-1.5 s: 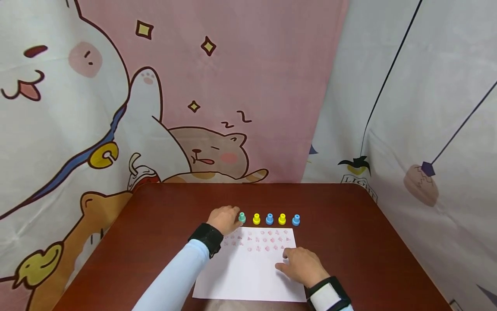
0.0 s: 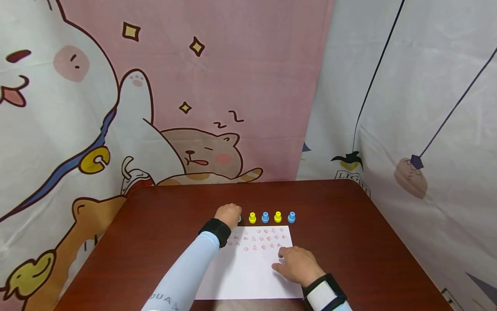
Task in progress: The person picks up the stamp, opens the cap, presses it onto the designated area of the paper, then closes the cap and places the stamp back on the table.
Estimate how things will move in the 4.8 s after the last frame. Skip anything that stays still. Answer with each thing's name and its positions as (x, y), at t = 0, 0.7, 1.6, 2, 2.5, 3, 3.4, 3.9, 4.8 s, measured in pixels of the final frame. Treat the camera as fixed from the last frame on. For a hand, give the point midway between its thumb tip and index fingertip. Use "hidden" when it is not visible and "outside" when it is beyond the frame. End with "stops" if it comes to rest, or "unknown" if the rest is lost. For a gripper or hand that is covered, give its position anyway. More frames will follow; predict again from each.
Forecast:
mint green stamp: (239, 218) (238, 218) (236, 221) (241, 225) (248, 229) (254, 234) (253, 236) (254, 234) (238, 233)
mint green stamp cap: hidden (238, 221) (240, 223) (245, 227) (253, 230) (259, 235) (259, 236) (259, 236) (263, 238)
left hand: (239, 219) (239, 220) (240, 226) (245, 228) (252, 232) (259, 237) (259, 239) (260, 237) (242, 236)
right hand: (279, 265) (279, 259) (273, 252) (269, 247) (263, 238) (262, 234) (259, 235) (261, 233) (265, 234)

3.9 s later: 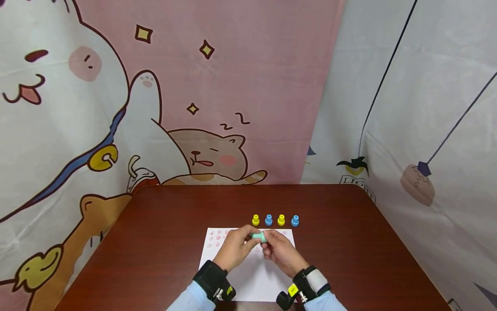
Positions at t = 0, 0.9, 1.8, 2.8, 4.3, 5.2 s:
mint green stamp: (258, 236) (242, 234) (240, 246) hidden hidden (245, 235)
left hand: (264, 239) (246, 238) (242, 250) (243, 251) (244, 251) (250, 240)

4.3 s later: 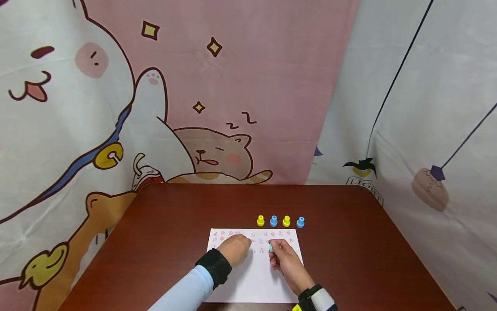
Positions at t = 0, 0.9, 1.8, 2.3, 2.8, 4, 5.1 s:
mint green stamp: hidden (250, 237) (260, 239) (263, 239) (264, 238) (232, 225) (195, 217)
mint green stamp cap: (271, 249) (274, 247) (268, 243) (268, 242) (270, 239) (236, 226) hidden
left hand: (249, 253) (256, 241) (265, 242) (269, 243) (271, 241) (238, 228) (199, 221)
right hand: (274, 243) (277, 242) (269, 238) (270, 239) (272, 238) (276, 248) (288, 260)

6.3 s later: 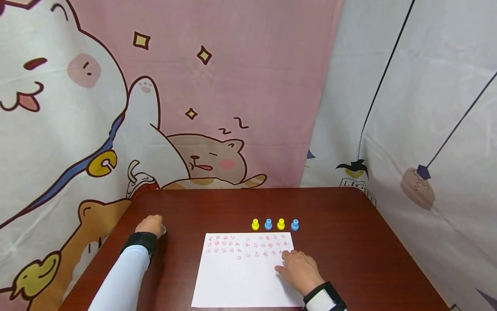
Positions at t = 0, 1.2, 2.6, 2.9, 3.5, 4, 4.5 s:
left hand: (162, 230) (181, 214) (248, 220) (256, 221) (262, 226) (259, 226) (253, 226)

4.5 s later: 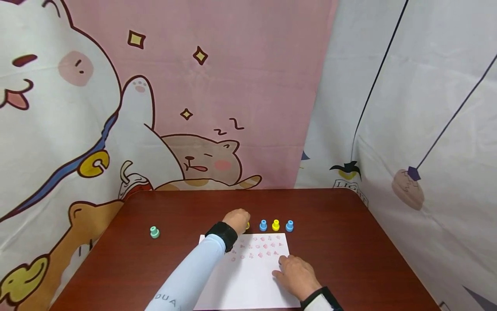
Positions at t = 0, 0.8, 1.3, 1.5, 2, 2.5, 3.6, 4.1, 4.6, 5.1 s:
yellow stamp: (248, 225) (240, 226) (237, 230) (235, 233) (234, 241) (236, 245) (249, 250) (250, 250) (249, 247) (242, 241)
yellow stamp cap: (248, 227) (242, 226) (239, 232) (237, 235) (237, 243) (239, 246) (254, 251) (255, 250) (258, 249) hidden
left hand: (248, 227) (243, 229) (240, 234) (238, 237) (237, 245) (239, 248) (254, 253) (257, 252) (254, 250) (247, 243)
right hand: (281, 274) (277, 270) (276, 269) (275, 270) (273, 267) (266, 260) (256, 250) (256, 250) (260, 246) (262, 248)

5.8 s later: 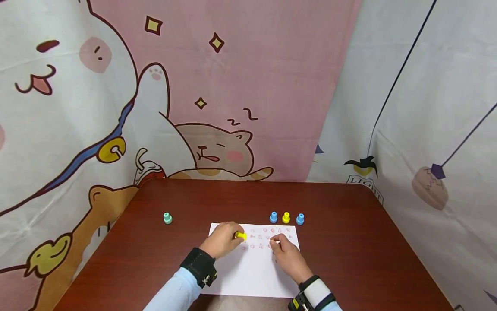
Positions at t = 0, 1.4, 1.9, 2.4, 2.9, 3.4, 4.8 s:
yellow stamp: (241, 236) (237, 245) (239, 246) hidden hidden hidden hidden
left hand: (246, 239) (239, 247) stops

